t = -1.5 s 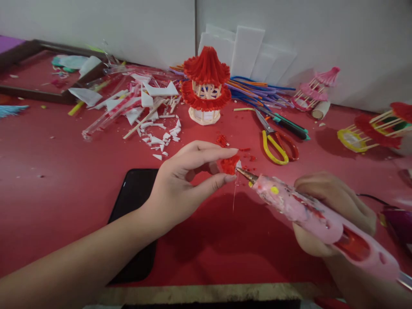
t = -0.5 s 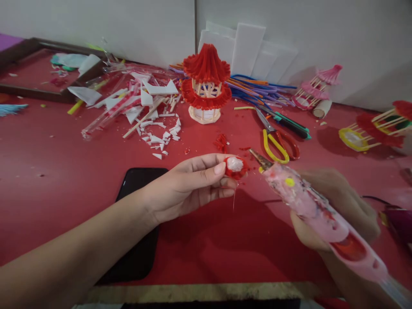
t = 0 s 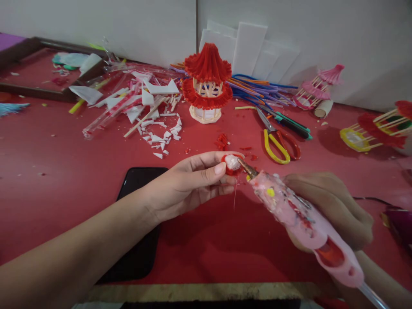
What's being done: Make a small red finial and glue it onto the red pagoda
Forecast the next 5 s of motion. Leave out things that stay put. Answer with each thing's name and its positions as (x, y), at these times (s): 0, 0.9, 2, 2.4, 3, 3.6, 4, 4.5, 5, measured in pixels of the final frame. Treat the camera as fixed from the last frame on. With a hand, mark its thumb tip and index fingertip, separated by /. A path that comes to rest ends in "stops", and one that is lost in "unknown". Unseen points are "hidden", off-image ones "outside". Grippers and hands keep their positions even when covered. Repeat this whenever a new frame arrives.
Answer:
pink hot glue gun: (303, 219) hidden (336, 184) stops
small red and white finial: (231, 164) (219, 146) (206, 139) (223, 148) (227, 157) (229, 163) (230, 165) (238, 180) (237, 179)
short red pipe cleaner piece: hidden hidden (222, 143) (234, 152) (241, 159) (243, 167) (241, 168) (244, 166) (246, 164)
left hand: (233, 171)/(237, 161) (221, 151)/(219, 147) (210, 143)/(206, 139) (225, 154)/(223, 146) (228, 163)/(228, 154) (229, 166)/(234, 159) (231, 168)/(233, 163) (241, 192)/(245, 174) (241, 191)/(241, 172)

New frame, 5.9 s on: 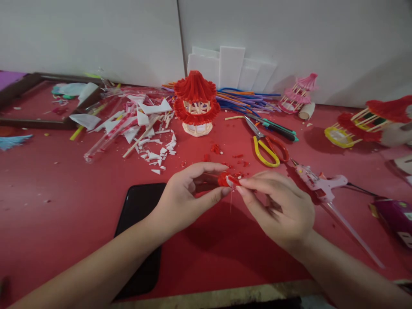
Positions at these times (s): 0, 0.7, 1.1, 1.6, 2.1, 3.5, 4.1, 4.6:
small red and white finial: (226, 180) (229, 178) (229, 178) (230, 180) (232, 186) (234, 201) (234, 203) (230, 190)
left hand: (232, 191)/(227, 172) (230, 186)/(231, 172) (230, 184)/(227, 172) (228, 186)/(227, 173) (232, 190)/(228, 177) (229, 205)/(232, 189) (229, 204)/(235, 189) (227, 193)/(229, 177)
right hand: (245, 190)/(238, 186) (244, 194)/(233, 193) (242, 194)/(232, 195) (241, 190)/(238, 194) (236, 194)/(244, 196) (237, 203)/(241, 200) (237, 208)/(255, 200) (242, 197)/(254, 187)

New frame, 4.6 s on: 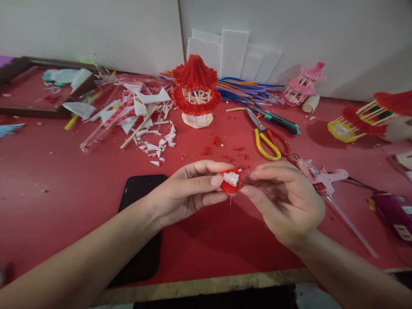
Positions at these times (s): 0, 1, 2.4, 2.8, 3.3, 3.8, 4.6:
small red and white finial: (230, 181) (230, 178) (233, 190) (232, 186) (230, 182) (230, 181) (231, 174)
short red pipe cleaner piece: hidden hidden hidden (217, 145) (228, 138) (230, 144) (248, 173)
left hand: (227, 184)/(229, 168) (225, 182)/(226, 169) (235, 193)/(234, 180) (233, 187)/(230, 176) (231, 185)/(230, 173) (233, 185)/(229, 172) (230, 183)/(229, 169)
right hand: (242, 189)/(254, 179) (238, 181)/(247, 179) (214, 143)/(210, 146) (224, 141)/(213, 148) (227, 141)/(224, 142) (229, 147)/(230, 146) (254, 178)/(250, 178)

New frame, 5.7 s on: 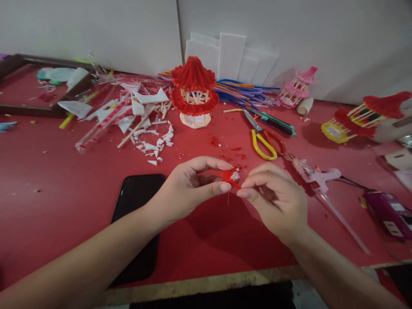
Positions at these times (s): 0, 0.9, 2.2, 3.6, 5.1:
small red and white finial: (232, 178) (232, 179) (235, 188) stops
left hand: (234, 188)/(230, 170) (232, 183)/(230, 171) (232, 184)/(233, 179) stops
right hand: (236, 189)/(243, 192) (239, 184)/(242, 189) (236, 196)/(239, 176) (239, 195)/(237, 184) (236, 199)/(238, 183)

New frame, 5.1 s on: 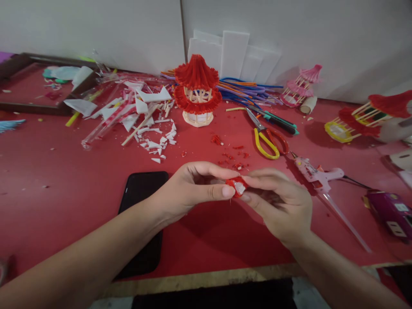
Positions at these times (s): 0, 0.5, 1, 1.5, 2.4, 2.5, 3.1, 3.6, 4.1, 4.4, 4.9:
small red and white finial: (237, 186) (235, 179) (204, 144) (200, 142) (211, 150) (214, 152) (225, 161) (228, 166) (228, 165) (228, 164) (233, 169)
short red pipe cleaner piece: hidden hidden hidden hidden (233, 135) (235, 135) (239, 159) (230, 171) hidden hidden hidden
left hand: (238, 193)/(236, 178) (235, 184)/(236, 158) (203, 144)/(201, 136) (194, 144)/(194, 135) (214, 156)/(210, 140) (217, 159)/(213, 142) (225, 171)/(229, 153) (230, 174)/(232, 158) (227, 169)/(228, 156) (228, 168)/(228, 155) (230, 172)/(231, 159)
right hand: (239, 196)/(241, 181) (239, 192)/(245, 168) (260, 160)/(257, 163) (235, 141)/(231, 138) (238, 137)/(230, 136) (241, 138)/(233, 137) (250, 165)/(243, 162) (244, 178)/(233, 178) (239, 180)/(227, 177) (238, 176)/(235, 178) (239, 175)/(244, 167)

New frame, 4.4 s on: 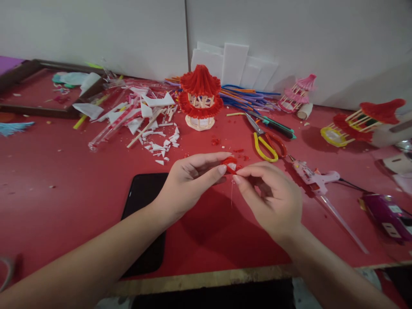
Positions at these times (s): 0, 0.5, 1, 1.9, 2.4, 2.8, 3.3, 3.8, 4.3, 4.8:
small red and white finial: (230, 166) (235, 170) (238, 180) (197, 143) (208, 150) (213, 154) (219, 163) (223, 163) (226, 165) (227, 165)
short red pipe cleaner piece: hidden hidden hidden hidden hidden (230, 134) (235, 151) (235, 160) (235, 163) (232, 167)
left hand: (230, 169)/(230, 157) (232, 172)/(233, 160) (237, 182)/(241, 170) (192, 145)/(194, 138) (209, 148)/(208, 142) (219, 162)/(213, 144) (225, 170)/(225, 156) (229, 171)/(226, 158) (230, 170)/(229, 159) (227, 172)/(230, 160)
right hand: (239, 177)/(237, 179) (240, 176)/(245, 168) (239, 183)/(245, 177) (236, 139)/(233, 142) (220, 141)/(217, 144) (233, 138)/(227, 134) (239, 150)/(234, 150) (241, 162)/(238, 161) (242, 169)/(236, 167) (239, 171)/(233, 169)

